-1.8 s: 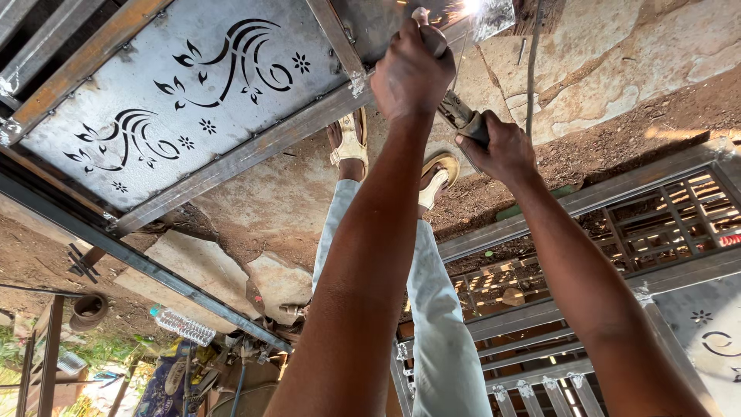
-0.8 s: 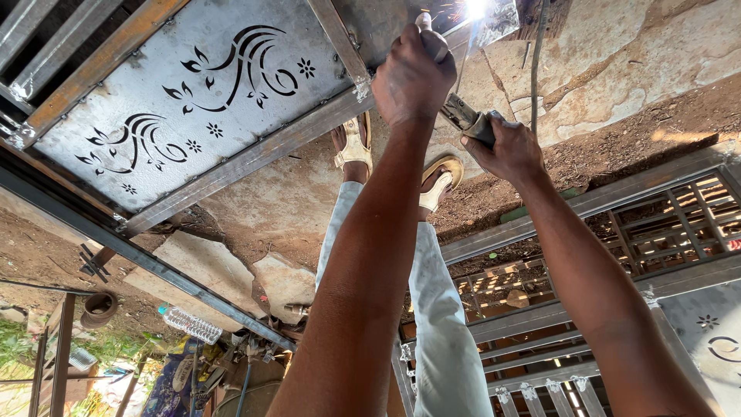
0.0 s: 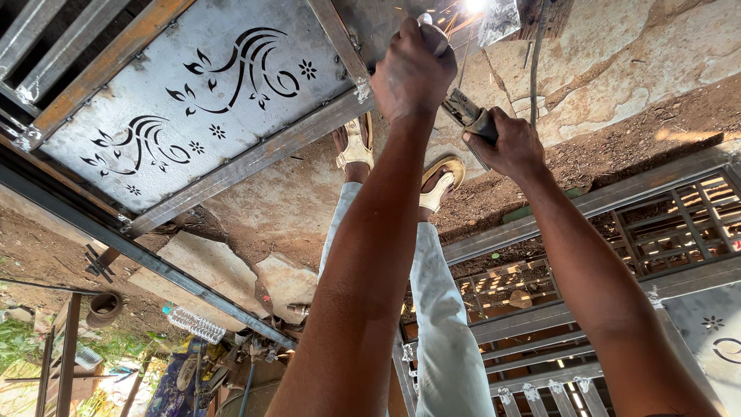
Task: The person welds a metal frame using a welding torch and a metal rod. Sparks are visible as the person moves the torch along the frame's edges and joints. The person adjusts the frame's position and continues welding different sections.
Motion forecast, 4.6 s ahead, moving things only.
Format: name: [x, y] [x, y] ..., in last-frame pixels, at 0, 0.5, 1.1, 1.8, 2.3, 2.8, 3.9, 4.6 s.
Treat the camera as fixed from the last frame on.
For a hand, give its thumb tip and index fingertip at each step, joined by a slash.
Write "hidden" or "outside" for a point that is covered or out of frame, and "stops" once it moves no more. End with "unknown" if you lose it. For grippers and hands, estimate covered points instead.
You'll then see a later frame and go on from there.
welding electrode holder: [477, 122] [481, 135] [451, 179] [420, 156] [419, 152] [422, 144] [425, 139] [430, 136]
thick metal rod tool: [431, 36] [431, 34] [358, 40] [374, 43] [381, 43] [384, 42] [389, 45] [391, 45]
left hand: [439, 49]/[417, 39] [429, 32]/[417, 36] [402, 46]/[362, 51] [379, 50]/[362, 43] [381, 52]/[370, 38] [387, 48]/[373, 42] [394, 48]/[381, 48] [398, 50]/[383, 45]
right hand: [463, 138]/[487, 123] [472, 145]/[489, 133] [445, 197]/[449, 165] [412, 175]/[433, 145] [410, 172]/[433, 140] [412, 167]/[434, 139] [414, 163]/[432, 142] [419, 160]/[437, 142]

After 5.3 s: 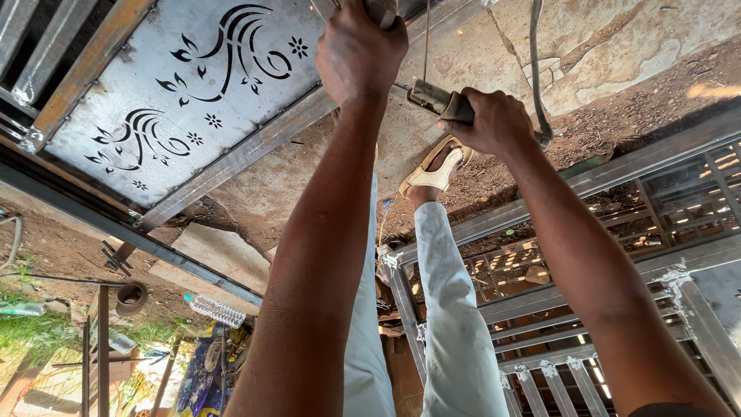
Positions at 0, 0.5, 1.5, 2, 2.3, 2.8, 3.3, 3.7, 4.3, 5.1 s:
welding electrode holder: [449, 105] [448, 105] [449, 96] [449, 95] [451, 95] [454, 94] [455, 93] [457, 92] [459, 93] [470, 81]
left hand: [386, 14]/[364, 5] [386, 18]/[365, 5] [392, 17]/[369, 1] [392, 25]/outside [391, 24]/outside [394, 20]/[366, 1] [391, 27]/[368, 11] [384, 16]/[371, 11] [388, 13]/[375, 14] [397, 25]/[374, 19]
right hand: [444, 131]/[464, 106] [441, 129]/[466, 106] [439, 122]/[463, 96] [440, 121]/[467, 99] [441, 121]/[467, 96] [444, 117]/[468, 87] [443, 118]/[468, 85] [450, 119]/[467, 104] [450, 121]/[467, 102] [459, 106]/[487, 85]

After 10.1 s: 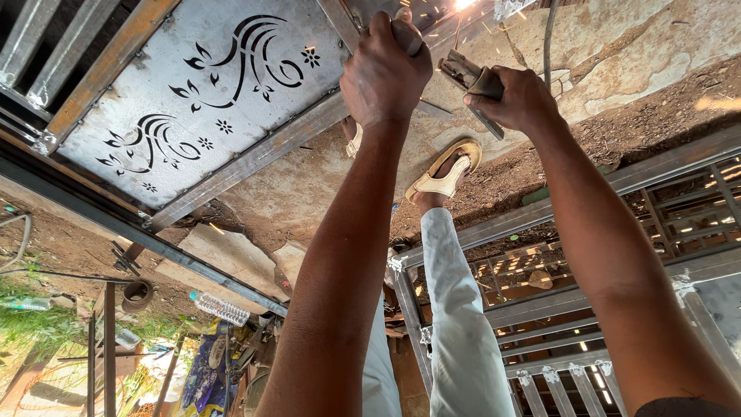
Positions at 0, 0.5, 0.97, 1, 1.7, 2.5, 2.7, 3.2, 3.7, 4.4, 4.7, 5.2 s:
welding electrode holder: [479, 80] [480, 80] [492, 101] [496, 107] [530, 152] [498, 100] [499, 83] [495, 76] [500, 67] [499, 63] [499, 60] [499, 55]
thick metal rod tool: [405, 31] [408, 33] [406, 34] [406, 37] [435, 41] [289, 132] [288, 119] [286, 107] [284, 107] stops
left hand: [410, 37]/[394, 39] [415, 35]/[394, 33] [404, 36]/[393, 36] [403, 38]/[391, 36] [440, 78]/[423, 69] [289, 158]/[283, 171] [278, 126]/[277, 155] [292, 95]/[271, 126] [276, 102]/[265, 134] [275, 99]/[264, 133] [267, 108]/[263, 135] [263, 107]/[261, 132]
right hand: [466, 106]/[489, 89] [466, 106]/[490, 90] [481, 110]/[502, 98] [484, 116]/[503, 105] [517, 164]/[535, 145] [485, 121]/[513, 103] [487, 106]/[516, 86] [481, 95]/[519, 69] [483, 84]/[522, 55] [481, 81]/[524, 53] [482, 81]/[522, 56] [481, 75]/[519, 49]

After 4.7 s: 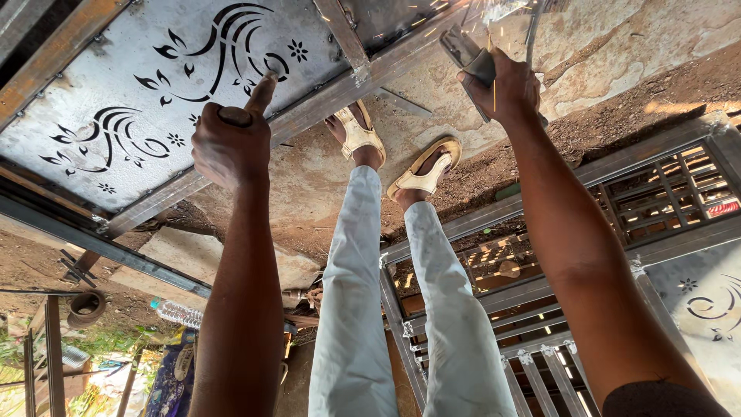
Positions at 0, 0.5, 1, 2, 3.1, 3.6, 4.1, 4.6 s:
welding electrode holder: [474, 59] [474, 54] [475, 51] [473, 55] [414, 104] stops
left hand: [241, 99]/[237, 127] [236, 98]/[235, 124] [244, 97]/[236, 129] [229, 109]/[228, 127] [232, 120]/[227, 126] stops
right hand: [458, 79]/[495, 56] [457, 73]/[492, 49] [459, 71]/[494, 52] [461, 79]/[487, 59] [406, 129]/[431, 95] stops

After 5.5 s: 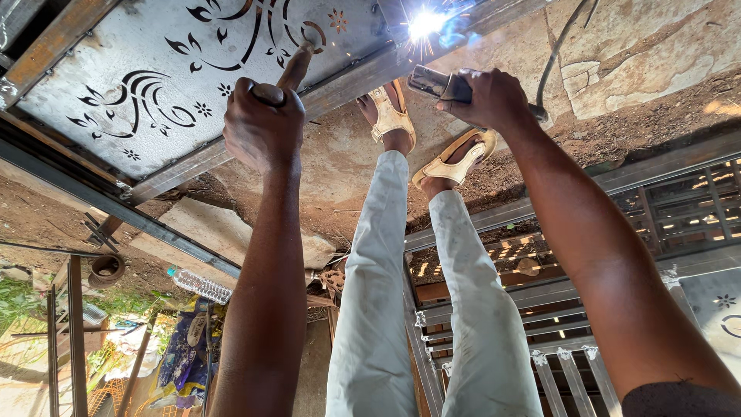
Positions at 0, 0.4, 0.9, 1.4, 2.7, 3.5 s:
welding electrode holder: [449, 87] [448, 86] [448, 82] [444, 94] outside outside
thick metal rod tool: [294, 71] [293, 70] [292, 70] [291, 72] [328, 207] [341, 176]
left hand: [273, 91]/[263, 99] [275, 92]/[262, 98] [266, 85]/[265, 100] [265, 88]/[266, 106] [336, 211]/[333, 220] [372, 151]/[367, 158]
right hand: [439, 114]/[471, 85] [437, 112]/[469, 80] [437, 108]/[465, 75] [436, 117]/[458, 91] outside [726, 19]/outside

